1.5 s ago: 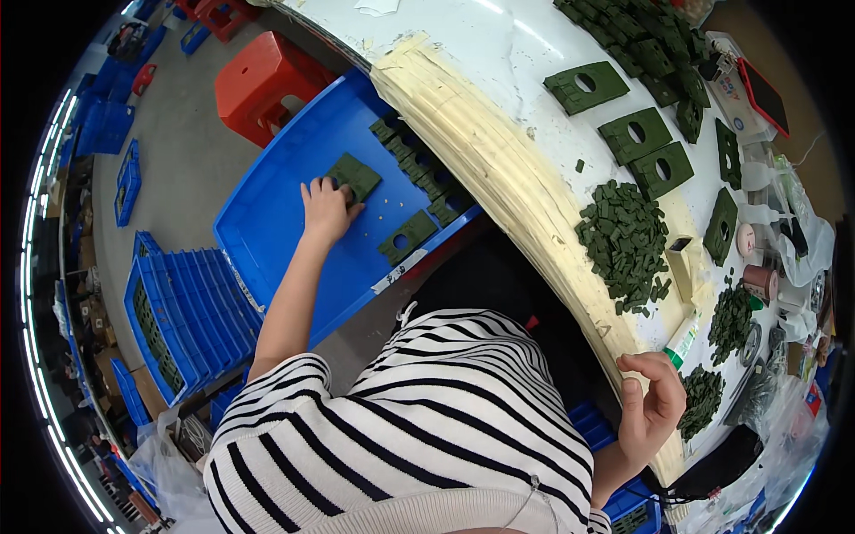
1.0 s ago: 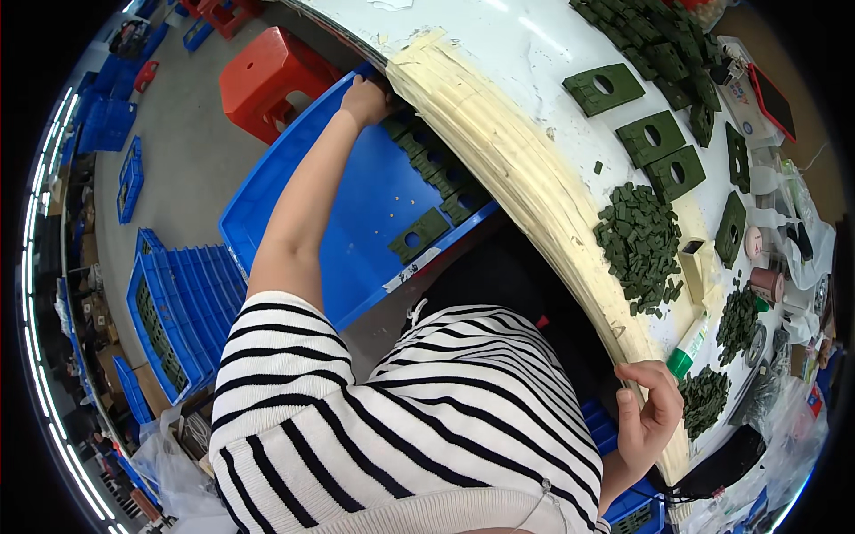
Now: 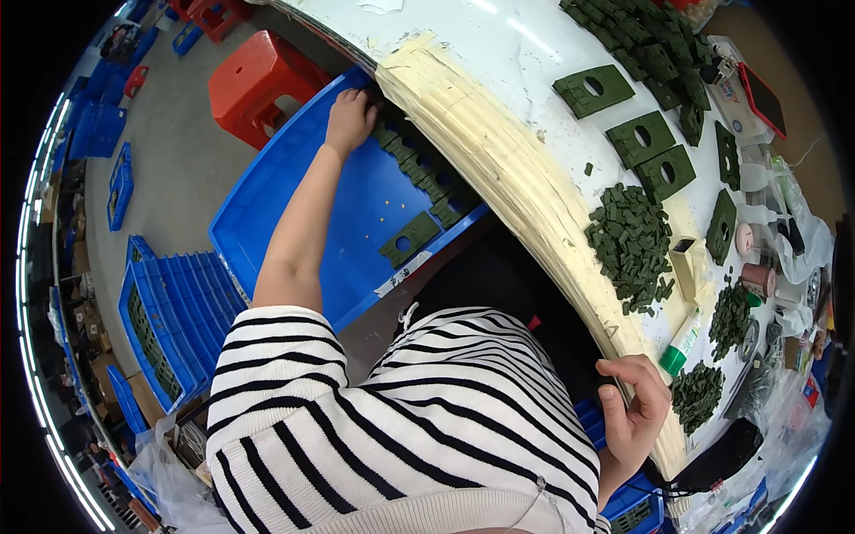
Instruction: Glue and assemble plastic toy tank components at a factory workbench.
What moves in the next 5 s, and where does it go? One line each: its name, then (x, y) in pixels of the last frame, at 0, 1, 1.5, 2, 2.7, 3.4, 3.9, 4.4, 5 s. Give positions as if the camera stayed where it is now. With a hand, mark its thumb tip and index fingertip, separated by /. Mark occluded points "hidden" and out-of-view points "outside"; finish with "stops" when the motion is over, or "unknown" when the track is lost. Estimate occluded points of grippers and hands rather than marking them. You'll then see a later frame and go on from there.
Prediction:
bunch of three green tank hulls: (640, 138) (630, 125) (662, 149) (660, 148) (637, 82) (366, 195) (406, 212) (420, 204) (439, 205)
left hand: (376, 105)/(370, 98) (654, 89)/(622, 82) (672, 143)/(620, 93) (636, 137)/(607, 107) (576, 76)/(519, 56) (348, 211)/(330, 201) (370, 226)/(352, 215) stops
right hand: (597, 386)/(609, 368) (652, 150)/(650, 128) (757, 199)/(753, 189) (746, 245)/(748, 235) (718, 266)/(726, 238) (756, 337)/(770, 314) (742, 382)/(757, 366) (747, 377)/(757, 366) (754, 394)/(756, 387)

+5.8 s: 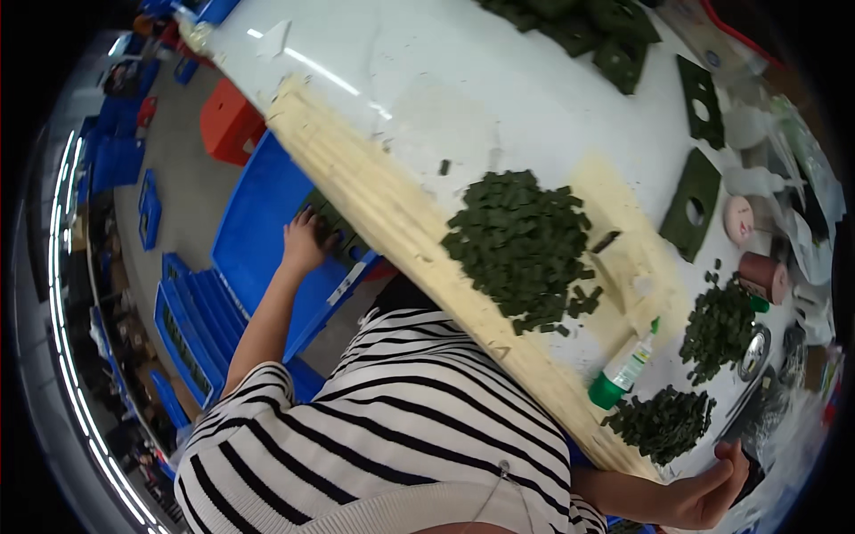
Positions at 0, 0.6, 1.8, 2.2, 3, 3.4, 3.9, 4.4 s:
bunch of three green tank hulls: (329, 224) (329, 249) stops
green plastic tank hull: (700, 101) (700, 101) (700, 101) (707, 123) (588, 349) (540, 382) (513, 357) (548, 360)
white and green glue bottle: (624, 368) (624, 368) (624, 368) (624, 368) (624, 368) (624, 368) (633, 360) outside
left hand: (333, 238)/(321, 218) (301, 219)/(299, 225) (310, 114)/(303, 88) (678, 102)/(687, 104) (527, 372)/(549, 362) (516, 436)/(601, 325) (483, 417)/(558, 271) (527, 418)/(589, 286)
right hand: (735, 459)/(740, 442) (734, 467)/(744, 447) (680, 465)/(687, 459) (641, 473)/(654, 473) (663, 394)/(679, 325) (611, 404)/(618, 361) (621, 383)/(620, 353) outside/(653, 532)

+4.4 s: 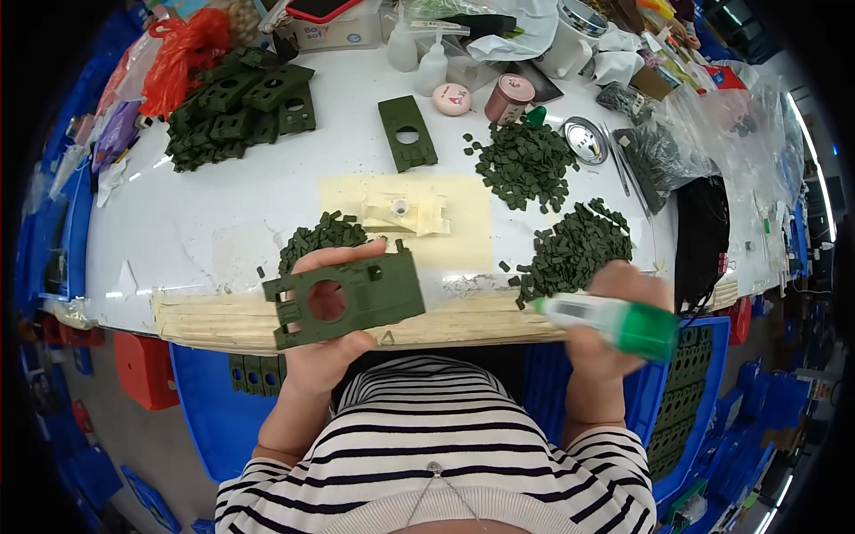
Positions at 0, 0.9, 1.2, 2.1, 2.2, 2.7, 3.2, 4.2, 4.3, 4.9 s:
green plastic tank hull: (345, 296) (399, 306) (395, 305) stops
white and green glue bottle: (608, 322) (516, 270) (511, 273) (511, 270) (511, 270) (512, 268) (522, 269) (509, 283) stops
left hand: (372, 339)/(349, 244) (433, 338)/(415, 267) (432, 337)/(414, 265) (434, 340)/(413, 264) (435, 343)/(413, 262) (434, 343)/(412, 262) (431, 343)/(410, 259) stops
right hand: (617, 355)/(628, 312) (498, 287)/(503, 244) (494, 289)/(499, 246) unknown

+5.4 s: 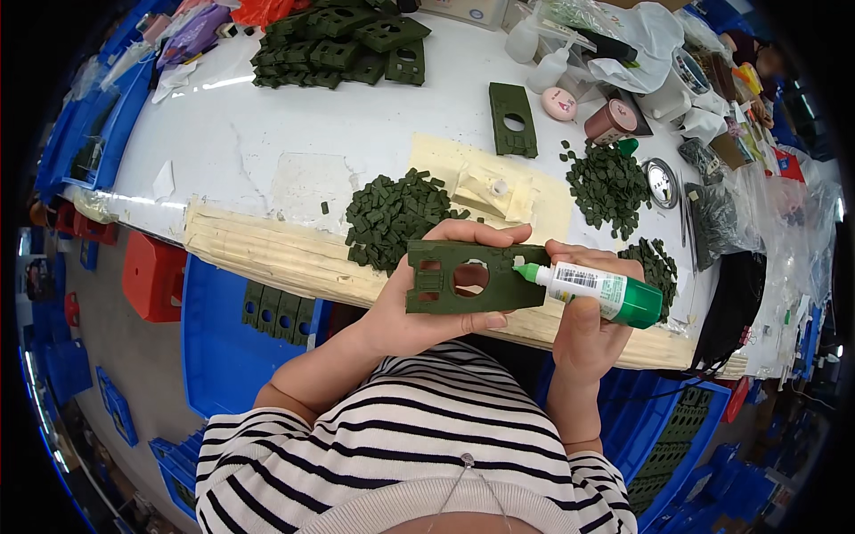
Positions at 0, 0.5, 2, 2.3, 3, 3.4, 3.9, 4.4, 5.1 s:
green plastic tank hull: (474, 276) (488, 282) (505, 301) stops
white and green glue bottle: (593, 290) (613, 285) (598, 284) (596, 283) (593, 290) (591, 291) (626, 286) stops
left hand: (503, 321)/(506, 241) (472, 279)/(523, 260) (496, 324)/(524, 298) (496, 326)/(524, 296) (495, 319)/(527, 301) (495, 323)/(524, 289) (485, 320)/(521, 292) (487, 330)/(521, 308) (487, 331)/(521, 305)
right hand: (582, 304)/(588, 259) (623, 304)/(602, 256) (575, 301)/(591, 251) (575, 299)/(592, 252) (568, 312)/(586, 258) (567, 313)/(585, 258) (643, 306)/(615, 258) (636, 312)/(612, 257) (635, 312)/(613, 257)

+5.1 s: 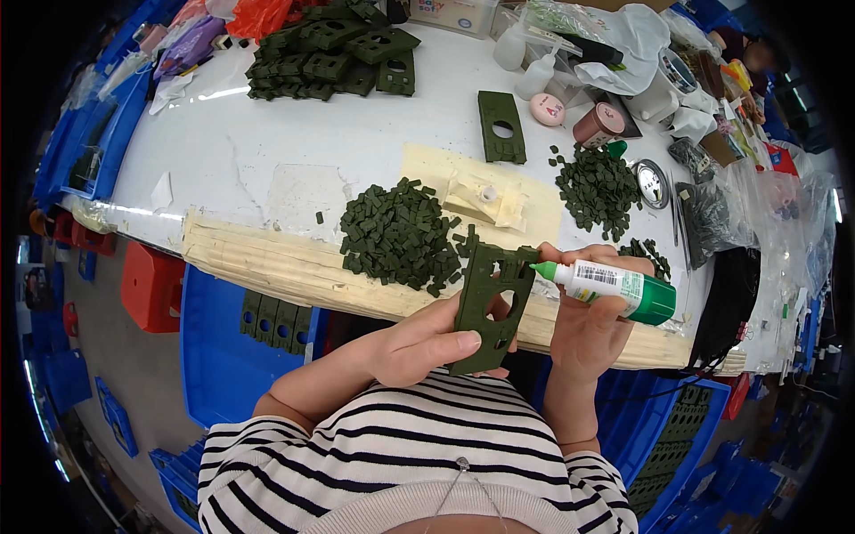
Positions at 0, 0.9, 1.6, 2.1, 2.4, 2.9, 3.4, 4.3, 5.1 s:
green plastic tank hull: (493, 306) (489, 302) (489, 302) (267, 204) (280, 178) (292, 176) stops
green plastic tank hull: hidden hidden hidden hidden hidden (353, 14) (424, 42) (489, 279) (491, 284)
white and green glue bottle: (608, 286) (601, 284) (614, 270) (627, 266) (624, 266) (633, 281) (639, 306) (620, 291) (609, 292)
left hand: (478, 334)/(512, 308) (476, 325)/(509, 292) (472, 324)/(514, 291) (247, 199)/(278, 193) (258, 168)/(270, 166) (366, 20)/outside (400, 72)/(396, 1) (498, 336)/(487, 230) (502, 341)/(494, 244)
right hand: (623, 309)/(601, 257) (613, 306)/(592, 253) (651, 283)/(606, 250) (656, 275)/(625, 245) (653, 275)/(624, 249) (659, 293)/(634, 262) (664, 322)/(632, 286) (631, 313)/(613, 261) (619, 310)/(601, 261)

